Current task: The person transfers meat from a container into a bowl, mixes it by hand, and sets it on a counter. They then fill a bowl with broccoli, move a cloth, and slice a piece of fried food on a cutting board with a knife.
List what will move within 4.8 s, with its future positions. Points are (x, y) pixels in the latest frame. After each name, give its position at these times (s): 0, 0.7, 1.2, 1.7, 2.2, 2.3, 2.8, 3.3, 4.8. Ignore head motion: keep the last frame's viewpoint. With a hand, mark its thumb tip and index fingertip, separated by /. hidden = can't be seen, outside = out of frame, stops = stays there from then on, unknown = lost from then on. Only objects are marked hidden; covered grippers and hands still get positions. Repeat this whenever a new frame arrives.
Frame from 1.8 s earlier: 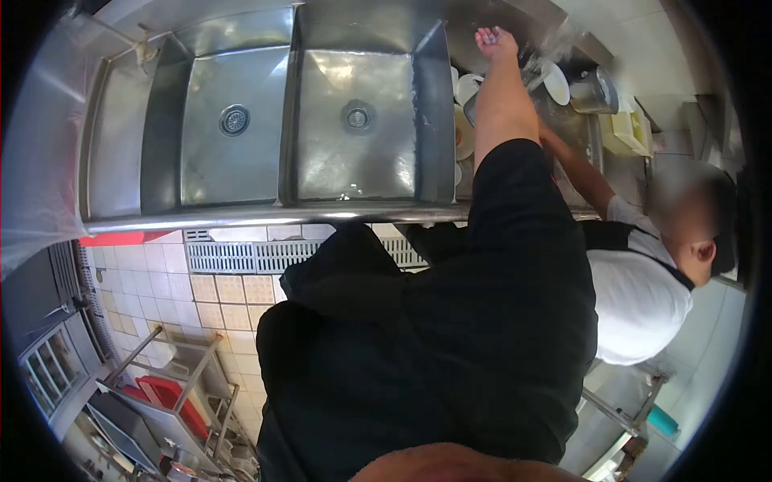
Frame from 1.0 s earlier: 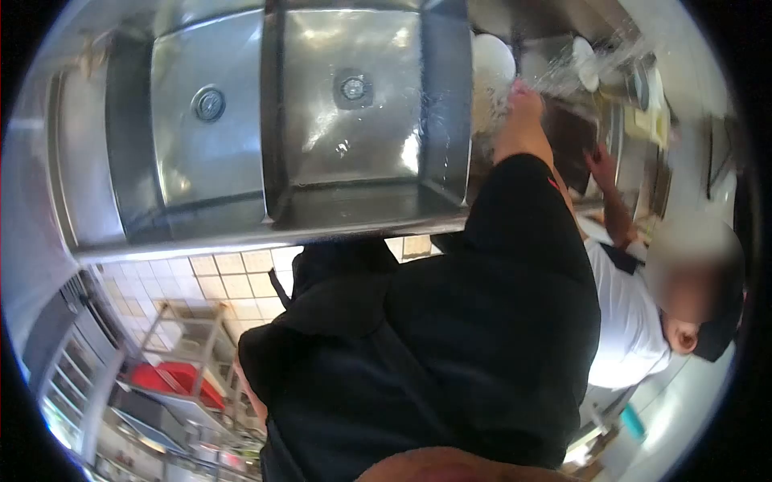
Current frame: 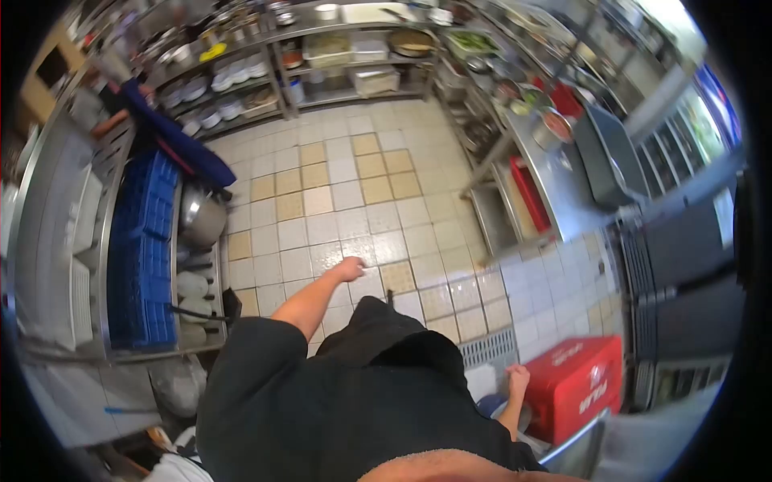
small steel bowl: hidden (278, 9) (278, 9) (278, 9) (280, 7) (274, 13) (261, 11) (283, 20) (419, 62)
left hand: (359, 275)/(359, 269) (298, 286)/(297, 288) (316, 118)/(309, 127) (318, 54)/(315, 56) (292, 5)/(286, 3) (287, 10)/(281, 10) (276, 6)/(273, 6) (295, 11)/(294, 12) (416, 50)/(410, 51)
right hand: (510, 370)/(508, 370) (408, 167)/(407, 166) (445, 164)/(445, 167) (431, 74)/(429, 76) (433, 81)/(433, 84) (431, 81)/(430, 84) (432, 56)/(434, 61) (462, 43)/(462, 44) (460, 39)/(463, 43)

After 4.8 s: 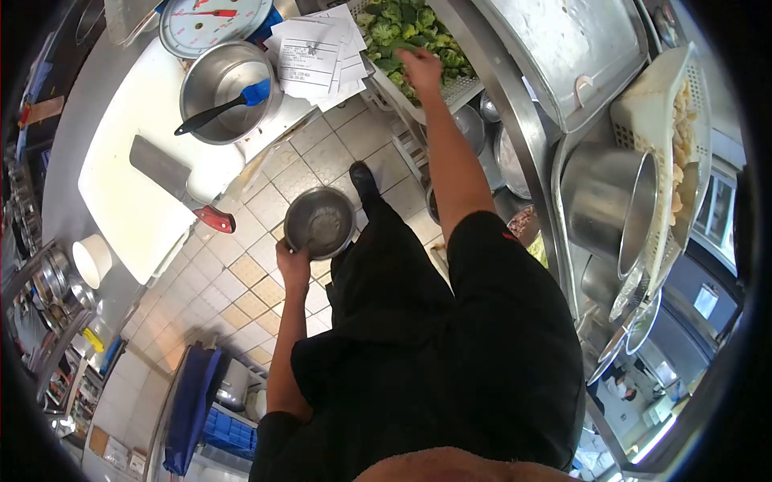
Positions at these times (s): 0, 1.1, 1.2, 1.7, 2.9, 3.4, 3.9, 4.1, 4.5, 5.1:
small steel bowl: (320, 223) (355, 178) (359, 172) (370, 166) (341, 181) (323, 196) (327, 198) (326, 199) (324, 195) (244, 305)
broccoli floret: (398, 49) (359, 174) (362, 167) (373, 162) (345, 172) (325, 188) (329, 191) (328, 192) (324, 187) (238, 297)
broccoli floret: hidden (387, 63) (387, 60) (415, 113) (338, 190) (321, 205) (324, 207) (323, 208) (323, 206) (248, 311)
left hand: (306, 247)/(292, 237) (332, 195)/(322, 190) (335, 189)/(326, 183) (346, 185)/(337, 179) (320, 203)/(311, 199) (308, 219)/(300, 214) (313, 220)/(304, 214) (311, 221)/(303, 216) (309, 221)/(300, 217) (240, 330)/(233, 328)
right hand: (401, 53)/(408, 52) (390, 72)/(385, 55) (389, 70)/(388, 56) (420, 121)/(427, 115) (431, 75)/(437, 73) (437, 82)/(440, 81) (461, 65)/(462, 63) (439, 81)/(445, 79) (431, 90)/(433, 84) (233, 316)/(225, 309)

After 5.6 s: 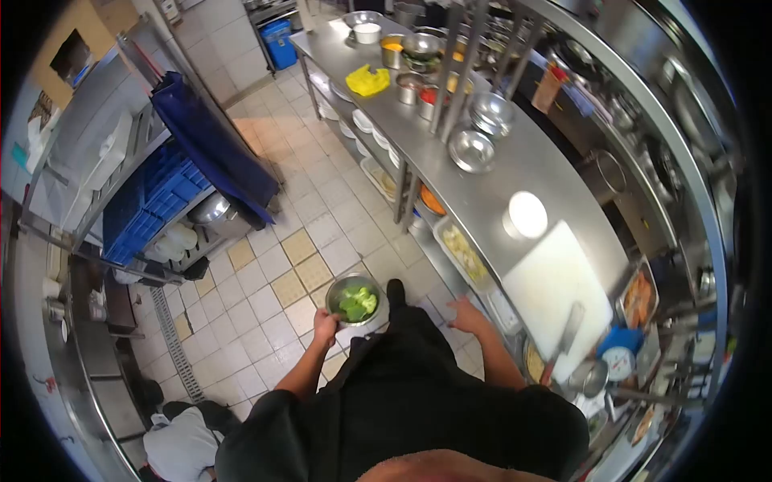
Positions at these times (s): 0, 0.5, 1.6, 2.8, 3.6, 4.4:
small steel bowl: (355, 300) (282, 231) (309, 49) (318, 41) stops
broccoli floret: (365, 300) (291, 226) (316, 51) (322, 41) stops
broccoli floret: (351, 307) (282, 239) (307, 54) (315, 44) stops
large steel colander: (362, 19) (362, 19) (362, 19) (337, 14) (350, 111) (308, 289)
yellow cloth: (368, 81) (368, 81) (368, 81) (368, 81) (372, 81) (448, 189)
left hand: (341, 317)/(338, 313) (278, 250)/(269, 250) (297, 52)/(295, 52) (321, 19)/(321, 20) (357, 82)/(368, 74) (430, 200)/(450, 193)
right hand: (449, 321)/(449, 302) (357, 167)/(354, 158) (338, 43)/(339, 46) (363, 25)/(372, 29) (319, 120)/(328, 126) (279, 275)/(284, 281)

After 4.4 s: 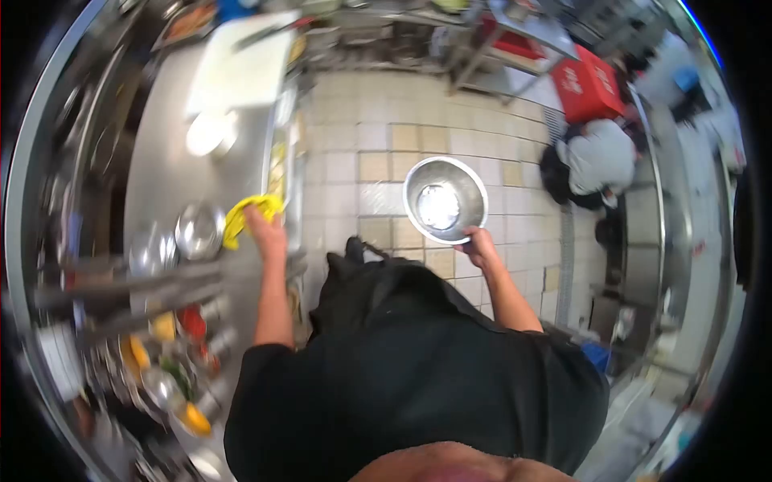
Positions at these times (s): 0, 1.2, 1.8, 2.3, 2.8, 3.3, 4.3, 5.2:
broccoli floret: (277, 481) (277, 481) (277, 481) (277, 481) (277, 481) outside outside outside
yellow cloth: (251, 214) (350, 226) (309, 324) (253, 393) (265, 454) stops
left hand: (277, 214)/(253, 205) (337, 225)/(335, 227) (351, 366)/(338, 366) (360, 432)/(356, 427) (359, 457)/(361, 452) (397, 458)/(402, 454) outside outside
right hand: (464, 231)/(460, 227) (480, 15)/(465, 16) (294, 332)/(292, 336) (279, 408)/(252, 404) (281, 464)/(263, 461) outside/(265, 477) outside outside

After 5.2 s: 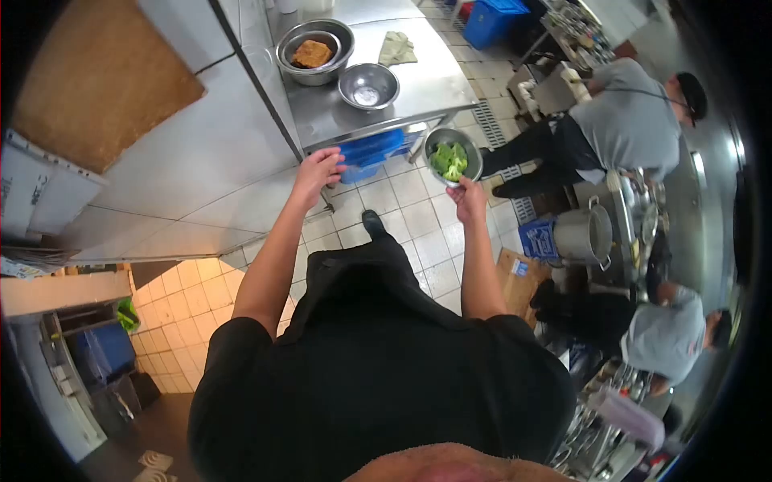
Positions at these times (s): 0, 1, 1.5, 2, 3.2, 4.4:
small steel bowl: (452, 157) (425, 79) (425, 79) (425, 79) hidden hidden
broccoli floret: (455, 166) (427, 81) (427, 81) hidden hidden hidden
broccoli floret: (442, 159) (414, 77) hidden hidden hidden hidden
yellow cloth: (482, 477) (482, 477) (482, 477) (482, 477) (482, 477) outside
empty steel bowl: (368, 87) (371, 67) (363, 41) (389, 242) hidden hidden
small steel bowl: (312, 52) (308, 49) (347, 92) (281, 332) outside outside
golden-brown piece of fried food: (311, 54) (309, 50) (348, 93) (281, 336) outside outside
left hand: (336, 155)/(338, 152) (319, 53)/(315, 61) (338, 119)/(337, 118) (300, 363)/(296, 357) outside outside
right hand: (462, 178)/(461, 177) (382, 101)/(383, 103) (386, 69)/(386, 69) (314, 262)/(319, 257) outside outside

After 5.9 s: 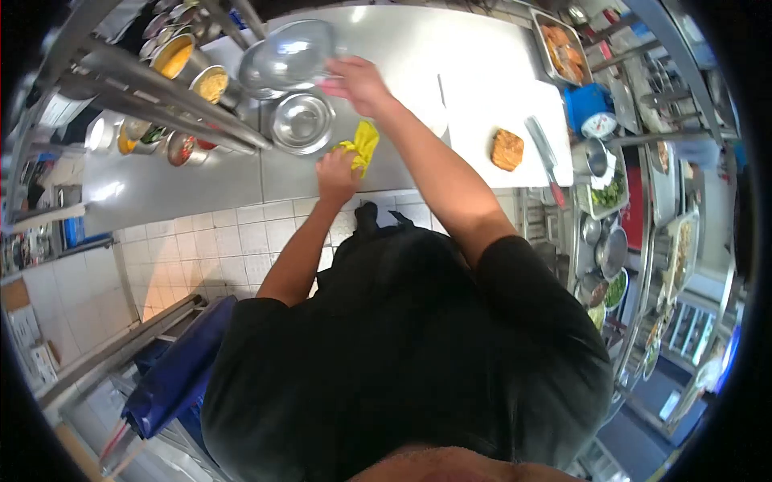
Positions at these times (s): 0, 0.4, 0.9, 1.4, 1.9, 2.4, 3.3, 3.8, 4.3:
yellow cloth: (361, 147) (365, 136) (379, 126) (372, 131) stops
small steel bowl: (293, 55) (272, 63) stops
cleaver with red handle: (544, 155) (544, 155) (552, 157) (547, 155) (548, 160) (515, 155) (496, 141) (516, 150) (504, 139)
left hand: (359, 168)/(353, 152) (365, 145)/(358, 133) (384, 127)/(373, 111) (534, 159)/(507, 128) (509, 169)/(505, 138) (503, 166)/(501, 145) (503, 166)/(500, 145) (514, 165)/(514, 143) (510, 164)/(512, 144)
right hand: (336, 67)/(336, 70) (402, 181)/(401, 181) (550, 187)/(554, 181) (555, 195)/(559, 184) (558, 191)/(563, 182) (533, 195)/(525, 190) (516, 172)/(510, 179) (539, 183)/(528, 191) (523, 171)/(515, 180)

